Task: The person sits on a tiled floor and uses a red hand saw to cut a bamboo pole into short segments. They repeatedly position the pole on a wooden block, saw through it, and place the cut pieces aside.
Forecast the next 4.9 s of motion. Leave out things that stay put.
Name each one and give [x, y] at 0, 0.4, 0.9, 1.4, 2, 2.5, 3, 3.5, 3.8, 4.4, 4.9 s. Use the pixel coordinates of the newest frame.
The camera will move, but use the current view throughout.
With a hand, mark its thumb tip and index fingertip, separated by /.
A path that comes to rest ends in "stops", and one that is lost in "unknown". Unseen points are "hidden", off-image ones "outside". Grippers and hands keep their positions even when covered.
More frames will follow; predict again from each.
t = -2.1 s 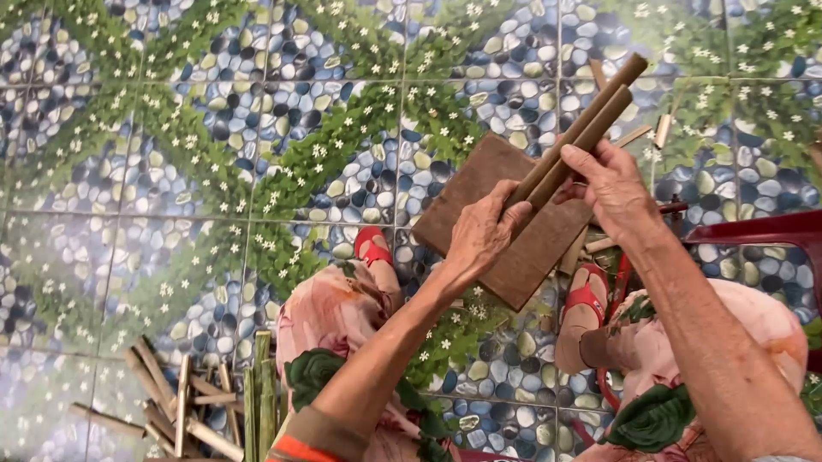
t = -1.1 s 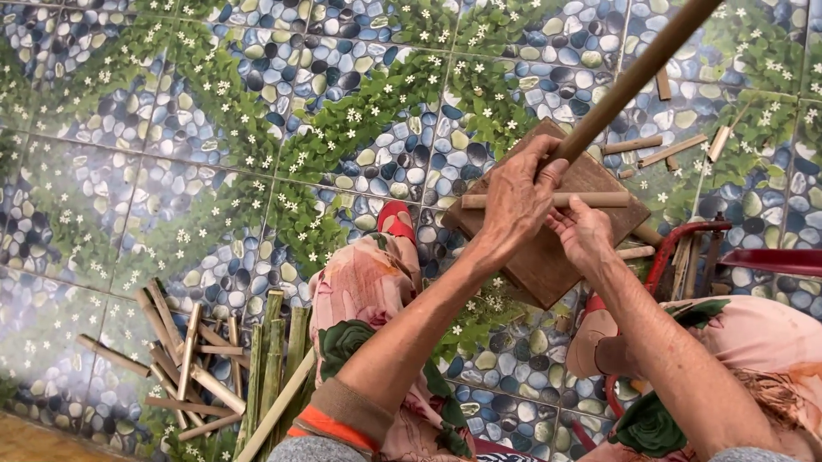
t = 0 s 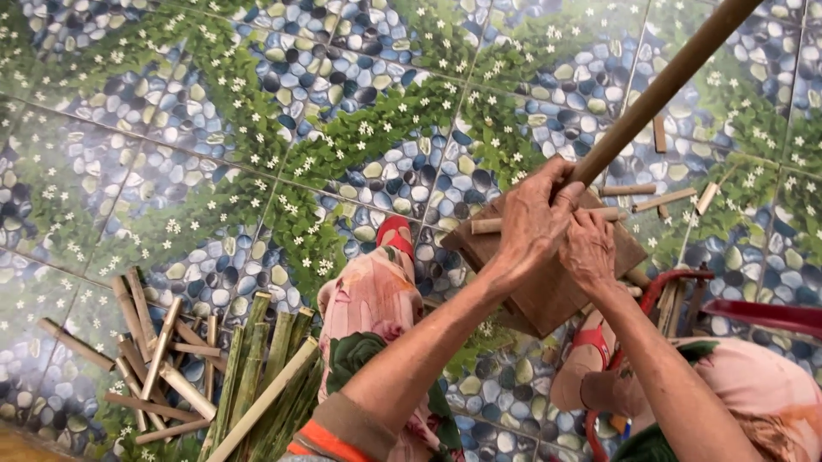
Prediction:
long bamboo pole: [578, 177] [573, 173] [572, 171] [573, 170] [563, 166] [530, 184] [516, 174] [522, 177] [526, 179] [578, 191] [606, 231]
short bamboo segment: [550, 219] [512, 257] [520, 287] [521, 292] [547, 309] [504, 350] [498, 323] [484, 363] [478, 367] [460, 359] [469, 361]
left hand: [581, 186]/[581, 178] [582, 177]/[583, 175] [574, 172]/[576, 169] [576, 175]/[578, 171] [563, 173]/[569, 173] [544, 177]/[546, 187] [533, 165]/[537, 183] [546, 176]/[555, 180] [556, 168]/[554, 191] [576, 196]/[585, 193] [601, 234]/[609, 234]
right hand: [562, 243]/[564, 224] [536, 282]/[551, 271] [546, 305]/[547, 292] [549, 315]/[554, 300] [578, 322]/[577, 329] [543, 378]/[542, 378] [492, 352]/[492, 341] [495, 405]/[498, 393] [508, 412]/[502, 396] [496, 376]/[502, 371] [507, 371]/[506, 366]

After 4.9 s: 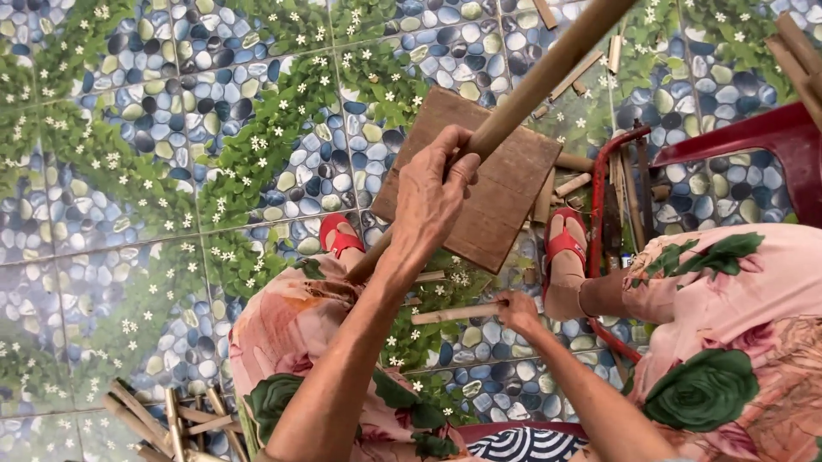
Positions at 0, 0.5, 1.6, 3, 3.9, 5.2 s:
long bamboo pole: [478, 148] [486, 154] [468, 181] [471, 177] [451, 136] [472, 172]
short bamboo segment: [460, 313] [500, 239] [536, 131] [546, 136] [509, 67] [532, 144]
square wooden block: [473, 180] [473, 180] [473, 180] [473, 180] [484, 178] [462, 193]
left hand: [474, 154]/[483, 149] [474, 171]/[480, 161] [488, 197]/[477, 167] [463, 199]/[467, 161] [455, 149]/[449, 109] [471, 199]/[470, 172]
right hand: [498, 305]/[496, 300] [580, 160]/[566, 163] [579, 94]/[572, 99] [643, 78]/[643, 73] [493, 207]/[536, 188] [642, 87]/[655, 54]

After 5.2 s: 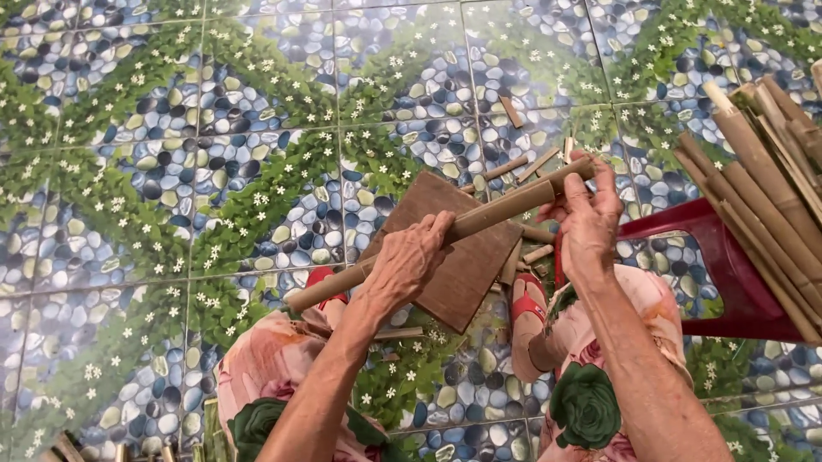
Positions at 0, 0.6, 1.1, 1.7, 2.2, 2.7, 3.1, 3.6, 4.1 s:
long bamboo pole: [447, 231] [439, 214] [464, 229] [468, 253] [484, 256] [453, 231] [436, 221] [425, 218] [421, 270]
short bamboo segment: [495, 212] [471, 193] [496, 209] [492, 240] [517, 246] [494, 206] [480, 192] [467, 189] [464, 256]
red bow saw: [560, 263] [560, 263] [554, 326] [544, 338] [545, 312] [581, 270] [699, 60] [769, 14] [684, 127]
left hand: [446, 253]/[445, 231] [435, 235]/[433, 211] [462, 246]/[465, 217] [466, 264]/[471, 239] [474, 269]/[480, 247] [453, 238]/[454, 223] [436, 229]/[438, 207] [433, 235]/[430, 210] [444, 271]/[444, 259]
right hand: [572, 176]/[580, 154] [639, 218]/[651, 195] [609, 439]/[608, 436] [617, 459]/[629, 454] [612, 449]/[615, 447] [665, 393]/[678, 384] [726, 219]/[730, 185] [584, 213]/[570, 213] [575, 182]/[567, 193]

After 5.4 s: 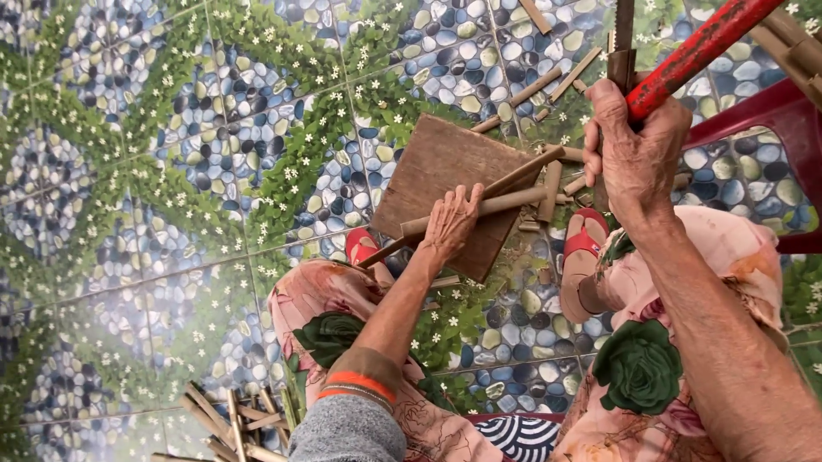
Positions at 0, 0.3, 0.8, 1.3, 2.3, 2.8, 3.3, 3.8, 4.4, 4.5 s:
long bamboo pole: [462, 207] [476, 224] [480, 234] [475, 230] [471, 214] [407, 154] [393, 155] [390, 144] [433, 164] [444, 186]
short bamboo segment: [475, 210] [516, 208] [526, 222] [518, 215] [516, 193] [422, 124] [402, 128] [395, 120] [449, 138] [457, 158]
red bow saw: [694, 51] [677, 56] [704, 53] [683, 53] [650, 69] [641, 74] [623, 54] [593, 47] [604, 71] [606, 74]
left hand: [456, 215]/[477, 187] [494, 210]/[489, 211] [506, 242]/[507, 192] [509, 233]/[514, 185] [529, 210]/[521, 151] [409, 160]/[393, 147] [413, 164]/[401, 169] [407, 163]/[388, 172] [426, 184]/[419, 182] [443, 199]/[431, 202]
right hand: [597, 85]/[584, 113] [593, 83]/[586, 135] [621, 73]/[608, 127] [599, 82]/[593, 130] [585, 85]/[583, 141] [583, 86]/[580, 132] [552, 84]/[556, 134] [532, 76]/[542, 120] [556, 74]/[559, 122] [559, 75]/[563, 119]

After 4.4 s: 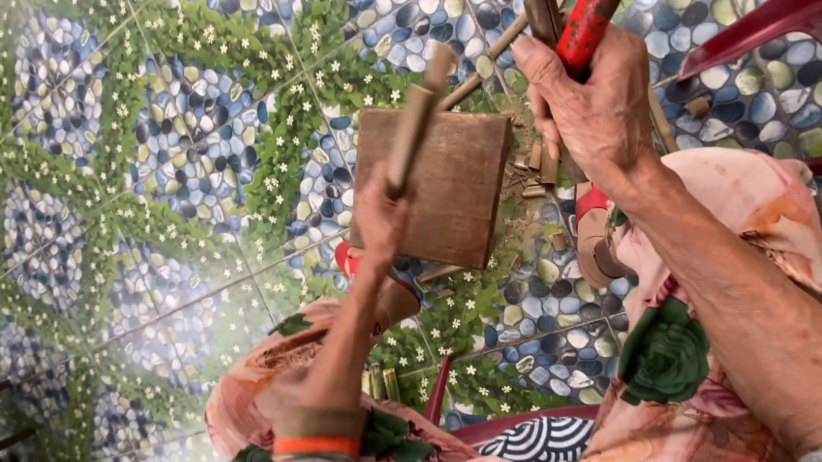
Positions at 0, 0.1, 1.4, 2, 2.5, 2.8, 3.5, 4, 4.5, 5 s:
long bamboo pole: [398, 173] [415, 197] [467, 294] [433, 168] [444, 160] [444, 160] [444, 160] [444, 160] [433, 200] [441, 210]
short bamboo segment: [405, 148] [419, 172] [429, 246] [437, 139] [452, 157] [452, 157] [452, 157] [452, 157] [441, 179] [471, 189]
red bow saw: [581, 28] [585, 32] [587, 35] [606, 5] outside outside outside [548, 30] [538, 23] outside
square wooden block: [432, 187] [432, 187] [432, 187] [432, 187] [432, 187] [442, 180] [402, 178] [443, 197] [436, 194] [436, 194]
left hand: [404, 180]/[396, 179] [426, 195]/[414, 200] [464, 247]/[460, 252] [439, 190]/[428, 171] [446, 120]/[434, 103] [469, 104]/[432, 122] [377, 98]/[368, 131] [422, 117]/[414, 142] [457, 212]/[428, 187] [435, 222]/[455, 177]
right hand: [518, 45]/[535, 104] [522, 47]/[538, 100] [519, 56]/[536, 105] [524, 47]/[542, 112] [528, 51]/[548, 112] [525, 52]/[537, 102] [534, 40]/[549, 94] [485, 69]/[515, 126] [474, 92]/[497, 128] [535, 55]/[552, 107]

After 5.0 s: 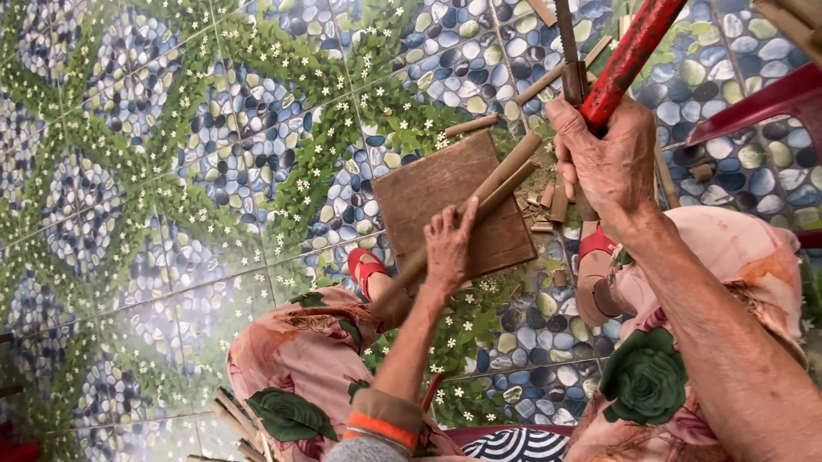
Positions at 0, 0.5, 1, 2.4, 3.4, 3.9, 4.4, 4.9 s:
long bamboo pole: [456, 225] [448, 209] [445, 209] [418, 220] [448, 204] [435, 168] [363, 172] [303, 135]
red bow saw: [627, 58] [639, 68] [641, 70] [589, 80] [595, 61] [609, 34] [650, 36] [512, 53]
left hand: [448, 240]/[472, 201] [440, 230]/[454, 200] [438, 234]/[452, 210] [407, 160]/[408, 148] [446, 188]/[455, 187] [428, 172]/[437, 159] [367, 158]/[368, 158] [305, 147]/[307, 141]
right hand: [551, 101]/[560, 143] [563, 95]/[573, 138] [569, 92]/[573, 125] [529, 117]/[542, 151] [531, 105]/[542, 143] [530, 107]/[540, 142] [563, 97]/[570, 130] [517, 174]/[555, 184]

